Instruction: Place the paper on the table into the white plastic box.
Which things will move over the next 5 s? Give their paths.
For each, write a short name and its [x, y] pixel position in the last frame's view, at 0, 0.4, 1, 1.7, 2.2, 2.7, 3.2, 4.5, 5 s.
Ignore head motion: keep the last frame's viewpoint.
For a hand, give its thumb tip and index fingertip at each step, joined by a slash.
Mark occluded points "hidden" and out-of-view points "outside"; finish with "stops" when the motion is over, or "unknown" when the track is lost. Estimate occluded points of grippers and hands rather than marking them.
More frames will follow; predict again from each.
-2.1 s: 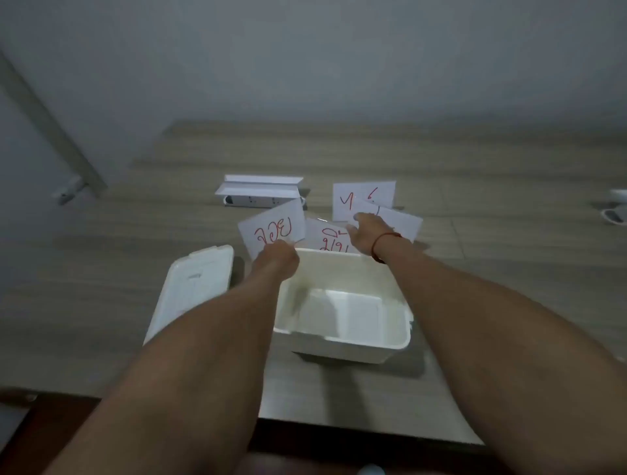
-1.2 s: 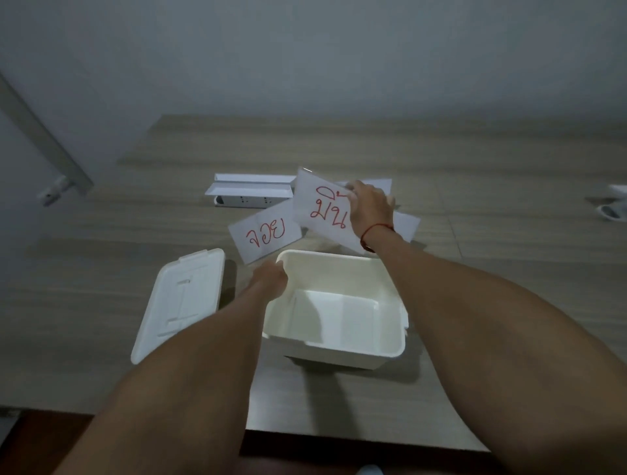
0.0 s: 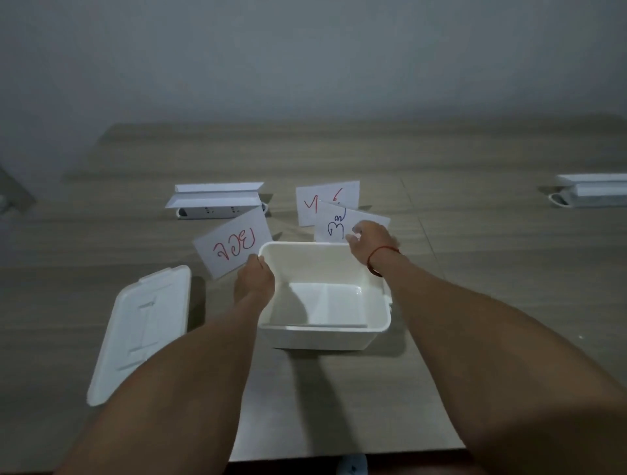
white plastic box: [323, 295] [330, 262] [326, 266] [317, 274] [314, 271] [303, 252] [306, 258] [285, 228] [286, 216]
paper card with blue text: [349, 225] [344, 212] [344, 192] hidden hidden hidden hidden hidden hidden
paper card with red text จอย: [233, 242] [233, 242] [233, 242] [233, 242] [237, 236] [238, 241] [241, 189] [286, 247] [286, 247]
paper card with red text ไอซ์: [328, 200] [328, 200] [328, 200] [328, 200] [328, 200] [328, 200] [328, 200] [328, 200] [322, 182]
left hand: [258, 258]/[259, 268] [264, 236]/[266, 250] [264, 240]/[259, 251] [261, 254]/[260, 254] [230, 226]/[219, 224] [227, 230]/[228, 228] [222, 160]/[218, 172] [231, 219]/[229, 223] [229, 204]/[231, 219]
right hand: [350, 233]/[355, 232] [356, 214]/[359, 208] [362, 178]/[356, 172] [322, 281]/[319, 287] [317, 239]/[319, 224] [297, 219]/[297, 213] [347, 234]/[350, 216] [341, 203]/[343, 205] [337, 183]/[331, 174]

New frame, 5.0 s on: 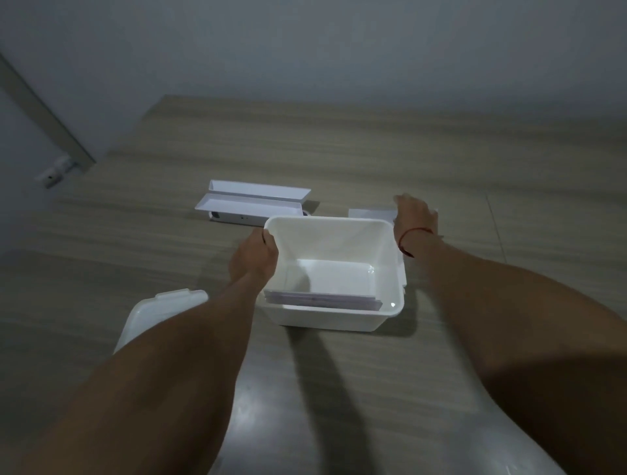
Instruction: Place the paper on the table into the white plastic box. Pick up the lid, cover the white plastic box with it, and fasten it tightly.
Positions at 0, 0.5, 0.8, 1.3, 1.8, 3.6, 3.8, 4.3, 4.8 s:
white plastic box: [332, 272] [334, 270] [333, 278] [341, 300] [348, 299] [331, 341] stops
white plastic lid with handle: [157, 315] [157, 315] [157, 315] [157, 315] [157, 315] [161, 351] [136, 314] [144, 279] [168, 259]
paper card with red text ไอซ์: [388, 215] [384, 212] [397, 181] [351, 233] [342, 322] hidden hidden hidden hidden
left hand: [263, 229]/[264, 243] [263, 227]/[265, 242] [264, 240]/[257, 246] [270, 248]/[276, 255] [282, 247]/[287, 254] [102, 371]/[100, 369] [57, 350]/[62, 337] [62, 331]/[81, 314] [5, 274]/[24, 273]
right hand: [406, 213]/[399, 197] [401, 210]/[394, 205] [409, 165]/[405, 157] [373, 181]/[367, 183] [345, 297]/[347, 299] [167, 354]/[172, 348] [136, 311]/[164, 296] [116, 263]/[129, 274] [190, 291]/[200, 267]

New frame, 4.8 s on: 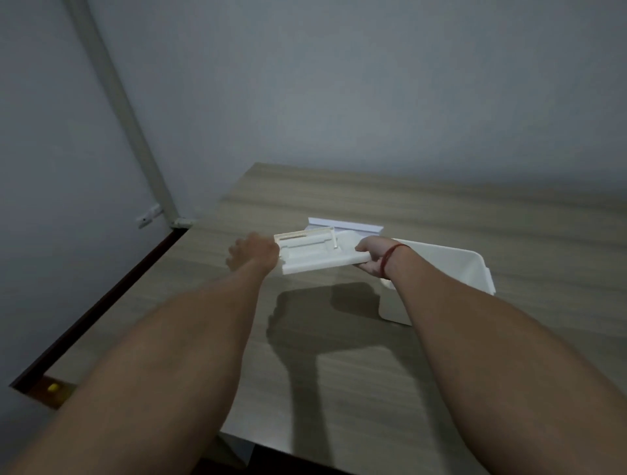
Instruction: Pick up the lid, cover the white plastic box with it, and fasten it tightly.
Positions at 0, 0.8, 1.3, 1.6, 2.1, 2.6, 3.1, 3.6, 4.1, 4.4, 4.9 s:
white plastic lid with handle: [321, 250] [424, 257] [432, 269] [430, 273] [429, 272] [429, 273] [430, 272] [430, 272] [431, 272] [430, 270] [427, 258]
left hand: [263, 238]/[254, 245] [375, 239]/[361, 243] [390, 250]/[378, 256] [389, 255]/[373, 263] [388, 256]/[369, 263] [391, 250]/[370, 263] [388, 251]/[379, 263] [398, 243]/[379, 254] [410, 250]/[382, 255] [413, 261]/[378, 251] [409, 247]/[375, 236]
right hand: [360, 255]/[356, 248] [486, 252]/[494, 261] [489, 274]/[497, 279] [484, 271]/[494, 279] [479, 262]/[488, 277] [476, 260]/[489, 284] [485, 265]/[491, 279] [483, 256]/[487, 273] [457, 266]/[484, 270] [456, 268]/[490, 266] [453, 254]/[481, 256]

